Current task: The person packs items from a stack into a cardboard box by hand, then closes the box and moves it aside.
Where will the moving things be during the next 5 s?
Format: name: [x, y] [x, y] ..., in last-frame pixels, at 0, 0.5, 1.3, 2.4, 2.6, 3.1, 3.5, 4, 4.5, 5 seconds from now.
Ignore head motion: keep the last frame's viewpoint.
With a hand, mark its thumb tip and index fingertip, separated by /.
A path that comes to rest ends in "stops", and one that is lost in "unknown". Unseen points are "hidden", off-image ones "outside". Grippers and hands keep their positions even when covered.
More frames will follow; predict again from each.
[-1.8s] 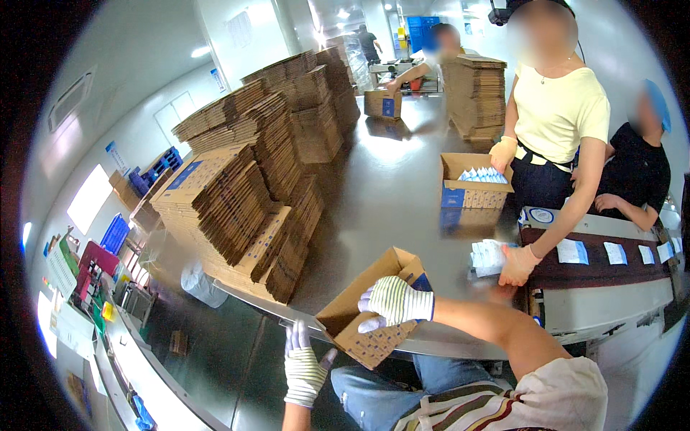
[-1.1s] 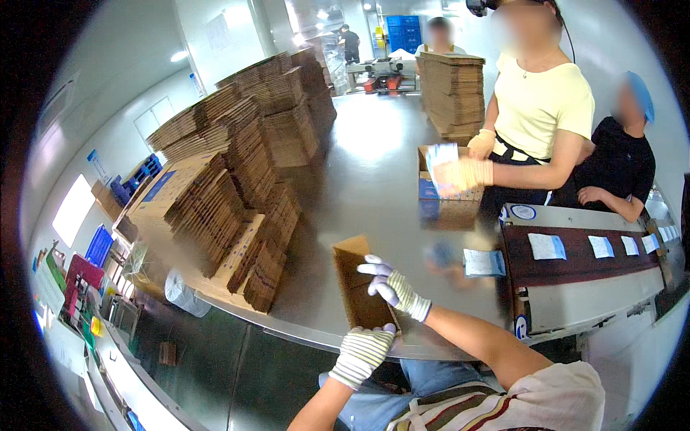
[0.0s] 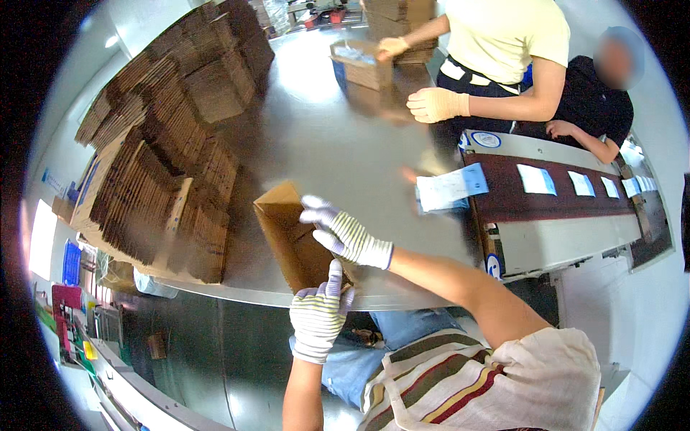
brown cardboard box with blue label: [302, 242] [306, 238] [305, 239] [300, 234] [292, 233] [302, 252] stops
bunch of white and blue sachets: [446, 191] [446, 191] [440, 188] [297, 236] [269, 278] [296, 287] [324, 292] [338, 292] stops
bunch of white and blue sachets: hidden hidden hidden [438, 194] [438, 194] [438, 194] [438, 194] [438, 194] [437, 193] [423, 240]
left hand: [350, 290]/[336, 261] [353, 289]/[342, 258] [354, 289]/[343, 257] [359, 285]/[347, 263] [356, 291]/[344, 274] [307, 228]/[302, 228] [323, 267]/[320, 258] [336, 280]/[324, 280] [341, 274]/[328, 277] [341, 276]/[328, 278]
right hand: [320, 235]/[310, 223] [433, 187]/[430, 180] [445, 182]/[438, 170] [350, 243]/[340, 211] [319, 271]/[308, 234] [339, 284]/[315, 241] [347, 304]/[318, 257] [400, 202]/[392, 180] [444, 193]/[444, 179] [424, 250]/[413, 231]

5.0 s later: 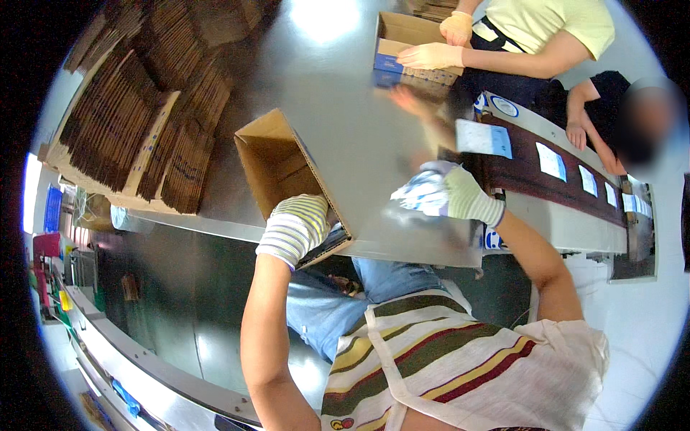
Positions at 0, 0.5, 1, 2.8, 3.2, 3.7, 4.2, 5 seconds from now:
brown cardboard box with blue label: [291, 185] [283, 188] [270, 216] [313, 179] [290, 196] [281, 197] [283, 221] [293, 210]
bunch of white and blue sachets: [332, 237] [342, 231] hidden [323, 245] [324, 245] [333, 238] [340, 244] [347, 236]
bunch of white and blue sachets: [427, 190] [350, 133] [286, 167] [322, 226] [319, 230] [324, 227] [333, 231] [335, 208]
bunch of white and blue sachets: hidden [445, 157] [445, 157] [446, 146] [414, 204] [348, 131] [261, 152] [296, 158]
left hand: [332, 216]/[317, 216] [340, 208]/[329, 206] [347, 207]/[339, 204] [326, 193]/[314, 178] [324, 201]/[310, 181] [330, 195]/[317, 183] [341, 200]/[324, 194] [325, 201]/[325, 186]
right hand: [426, 201]/[416, 179] [351, 164]/[334, 136] [308, 183]/[299, 149] [460, 141]/[454, 131] [413, 219]/[397, 199] [354, 150]/[338, 110] [294, 168]/[284, 126] [302, 151]/[304, 145]

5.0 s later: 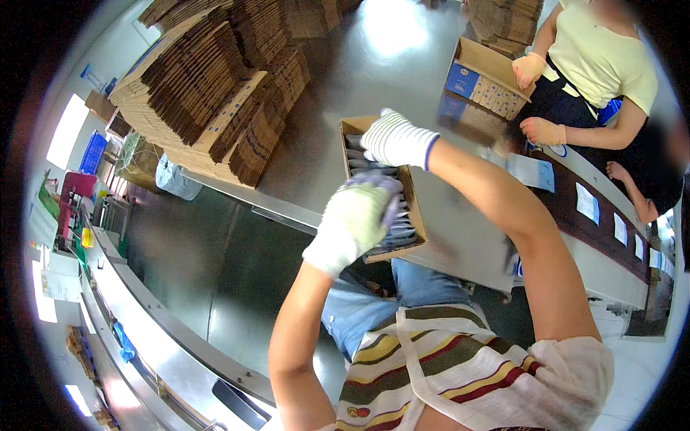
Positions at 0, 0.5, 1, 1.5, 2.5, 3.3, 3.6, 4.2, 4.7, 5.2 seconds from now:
brown cardboard box with blue label: [382, 189] [379, 118] outside stops
brown cardboard box with blue label: hidden hidden [152, 49] [152, 49] [155, 31] [320, 156] [362, 184] [375, 180] stops
bunch of white and blue sachets: [397, 237] [385, 191] hidden hidden hidden hidden hidden hidden hidden hidden
bunch of white and blue sachets: [395, 207] [392, 164] hidden hidden hidden hidden hidden hidden hidden hidden
bunch of white and blue sachets: [369, 156] [398, 136] hidden hidden hidden hidden hidden hidden hidden hidden
left hand: [390, 198]/[391, 185] [343, 215]/[348, 196] [333, 245]/[329, 230] [158, 76]/[148, 52] [60, 152]/[60, 140] [240, 237]/[242, 229] [287, 235]/[282, 223] [315, 210]/[301, 180] [355, 194]/[325, 196] [394, 176]/[379, 170]
right hand: [372, 152]/[373, 148] [375, 235]/[353, 212] [376, 178]/[374, 150] [381, 199]/[382, 177] [376, 387]/[336, 399] [456, 132]/[474, 105] [455, 138]/[452, 123] [443, 155]/[443, 126] [439, 192]/[439, 186] [419, 166]/[415, 157]

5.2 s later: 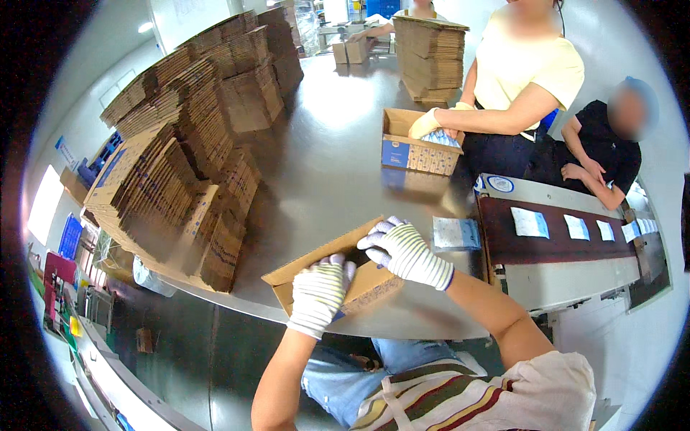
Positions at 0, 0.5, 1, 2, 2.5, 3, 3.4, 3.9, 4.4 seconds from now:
brown cardboard box with blue label: [336, 272] [306, 270] [346, 278] [346, 273] [325, 274] stops
left hand: [351, 266]/[337, 262] [324, 294]/[297, 278] [348, 322]/[346, 303] [370, 336]/[355, 325] [372, 322]/[358, 322] [374, 314]/[361, 316] stops
right hand: [372, 252]/[366, 244] [393, 261]/[399, 228] [323, 308]/[315, 271] [349, 263]/[343, 252] [335, 264]/[320, 254] [334, 260]/[321, 253] [333, 260]/[321, 252] [379, 262]/[376, 249] [525, 213]/[516, 198]

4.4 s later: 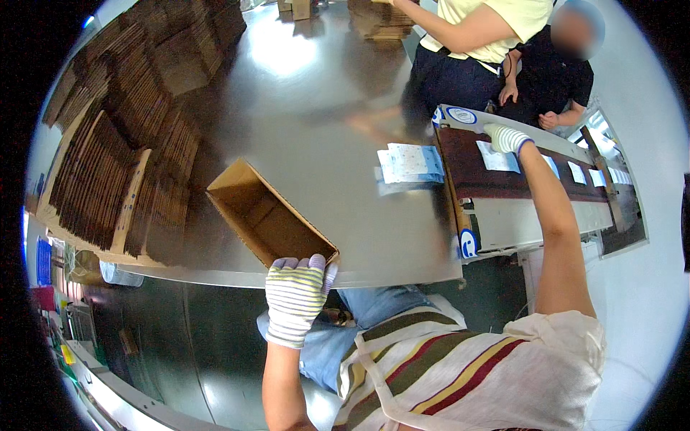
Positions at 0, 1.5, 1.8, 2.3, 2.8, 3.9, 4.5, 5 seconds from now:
brown cardboard box with blue label: [272, 221] [269, 217] [267, 215] [276, 219] [270, 233] [276, 228] [287, 215] [286, 223]
bunch of white and blue sachets: [411, 164] [358, 183] [272, 221] [295, 248] [296, 275] [322, 276] [334, 266] [334, 263]
bunch of white and blue sachets: hidden [404, 174] [404, 174] [404, 174] [404, 174] [388, 195] [380, 196] [243, 225]
left hand: [334, 266]/[319, 267] [334, 265]/[319, 265] [332, 269]/[317, 266] [280, 204]/[277, 197] [301, 253]/[294, 245] [315, 254]/[302, 254] [327, 247]/[313, 247] [322, 242]/[317, 233]
right hand: [491, 148]/[480, 132] [362, 208]/[343, 178] [288, 245]/[266, 208] [320, 255]/[287, 213] [322, 283]/[315, 265] [397, 211]/[391, 170] [378, 200]/[369, 178] [276, 229]/[261, 191]

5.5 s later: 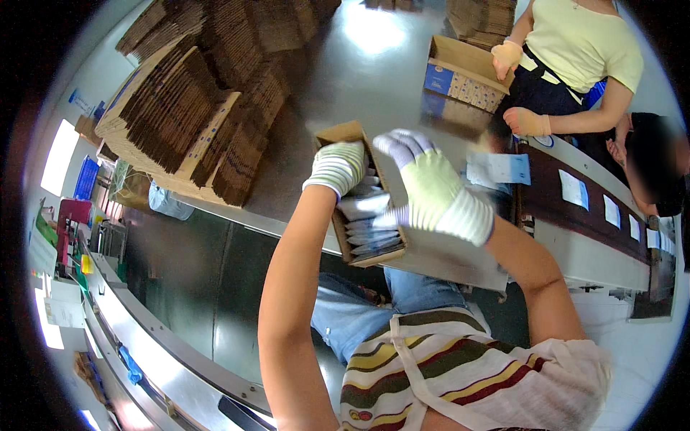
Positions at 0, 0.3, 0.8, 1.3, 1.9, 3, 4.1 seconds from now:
brown cardboard box with blue label: [360, 194] [337, 198] [351, 198] [355, 193] [350, 197] [372, 197] [360, 119]
bunch of white and blue sachets: [374, 242] [347, 247] [374, 251] [382, 244] [378, 247] [390, 240] [359, 131]
bunch of white and blue sachets: [364, 203] [353, 215] [378, 231] [384, 225] [373, 232] [387, 227] [358, 110]
bunch of white and blue sachets: [496, 169] [496, 169] [496, 169] [488, 168] [469, 229] [329, 156] [360, 91]
left hand: [358, 157]/[354, 156] [358, 189]/[355, 189] [375, 210]/[363, 192] [382, 205]/[367, 190] [375, 207]/[363, 191] [387, 206]/[375, 189] [329, 202]/[338, 187]
right hand: [379, 215]/[382, 138] [367, 262]/[365, 255] [435, 188]/[435, 167] [490, 153]/[482, 141] [473, 232]/[459, 215] [344, 174]/[335, 131] [359, 147]/[354, 130]

